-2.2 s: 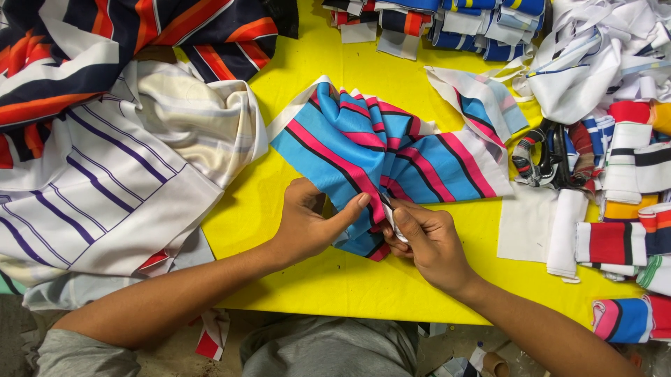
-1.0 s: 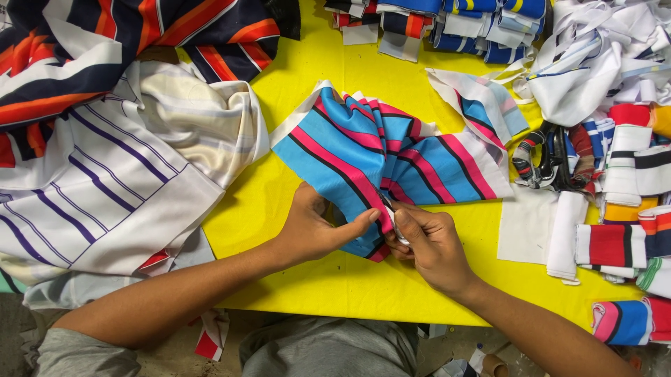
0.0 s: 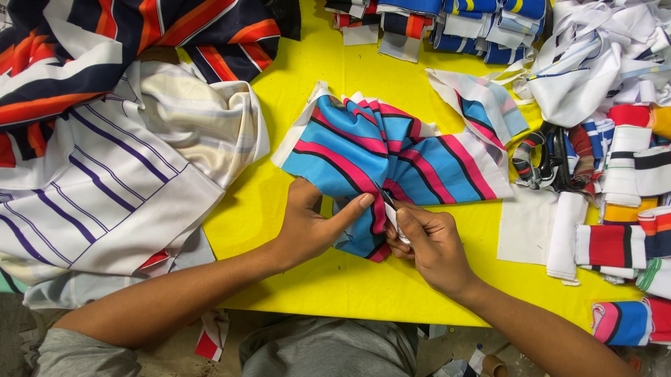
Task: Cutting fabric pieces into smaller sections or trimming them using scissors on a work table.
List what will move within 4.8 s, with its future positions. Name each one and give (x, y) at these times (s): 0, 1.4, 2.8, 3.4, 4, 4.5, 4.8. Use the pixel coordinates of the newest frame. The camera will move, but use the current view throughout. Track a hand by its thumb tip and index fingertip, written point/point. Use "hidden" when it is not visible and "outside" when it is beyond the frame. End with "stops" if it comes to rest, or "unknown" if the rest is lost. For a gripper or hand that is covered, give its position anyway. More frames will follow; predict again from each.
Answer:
left hand: (362, 201)/(362, 179) (371, 214)/(365, 180) (378, 225)/(371, 192) (368, 198)/(359, 207) (363, 201)/(363, 194) (365, 203)/(366, 181) (367, 206)/(366, 185)

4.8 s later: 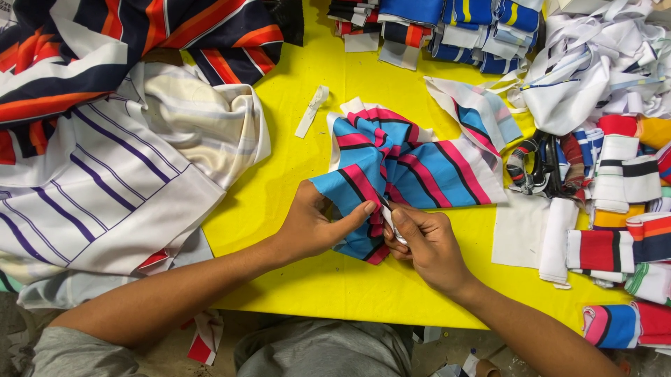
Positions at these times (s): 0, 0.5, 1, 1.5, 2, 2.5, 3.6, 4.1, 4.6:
left hand: (367, 209)/(366, 188) (370, 212)/(367, 197) (375, 217)/(373, 197) (381, 222)/(378, 189) (382, 223)/(379, 191) (380, 228)/(377, 204) (367, 211)/(365, 196) (370, 211)/(371, 194) (376, 215)/(374, 191)

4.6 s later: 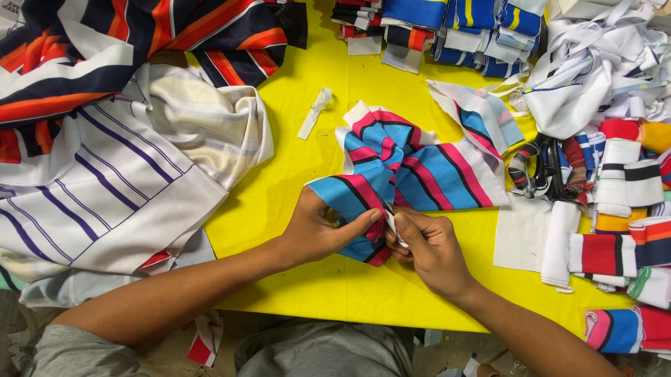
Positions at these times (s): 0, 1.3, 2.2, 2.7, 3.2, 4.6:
left hand: (379, 216)/(376, 192) (378, 218)/(375, 201) (385, 225)/(378, 204) (388, 232)/(383, 207) (362, 197)/(367, 177) (380, 218)/(381, 196)

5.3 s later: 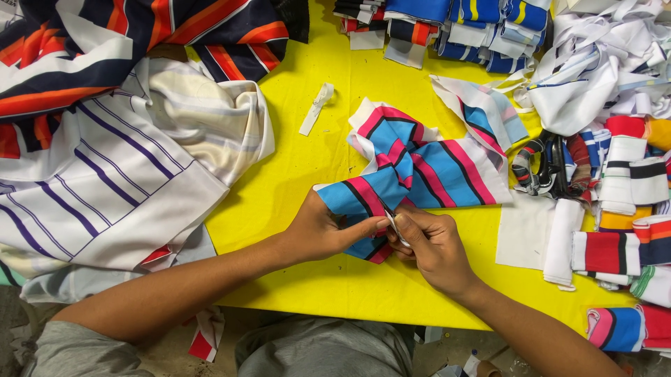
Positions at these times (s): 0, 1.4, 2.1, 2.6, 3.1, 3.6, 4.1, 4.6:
blue and pink striped fabric: (396, 176) (394, 175) (393, 176) (392, 176) (387, 176) (412, 162) (416, 163) (418, 162)
small white-handled scissors: (391, 220) (392, 210) (386, 213) (403, 208) (420, 155) (466, 152) (396, 206) (390, 212)
left hand: (391, 222)/(389, 207) (357, 188)/(323, 156) (319, 175)/(313, 162) (320, 163)/(351, 151) (343, 166)/(349, 146) (357, 175)/(361, 151) (360, 179)/(355, 138) (361, 188)/(355, 143)
right hand: (398, 217)/(391, 250) (402, 206)/(391, 242) (397, 215)/(370, 223) (418, 203)/(392, 222) (429, 149)/(403, 155) (473, 154)/(462, 138) (405, 188)/(388, 234) (397, 199)/(390, 241)

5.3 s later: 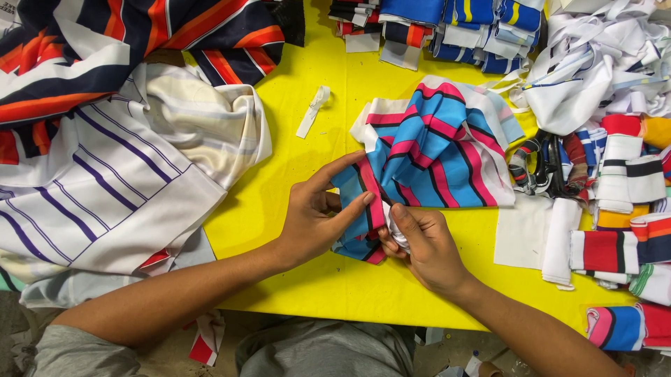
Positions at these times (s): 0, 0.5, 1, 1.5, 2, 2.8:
left hand: (367, 202)/(359, 155) (367, 203)/(360, 156) (370, 206)/(361, 154) (371, 210)/(365, 157) (374, 215)/(367, 163) (381, 223)/(374, 166)

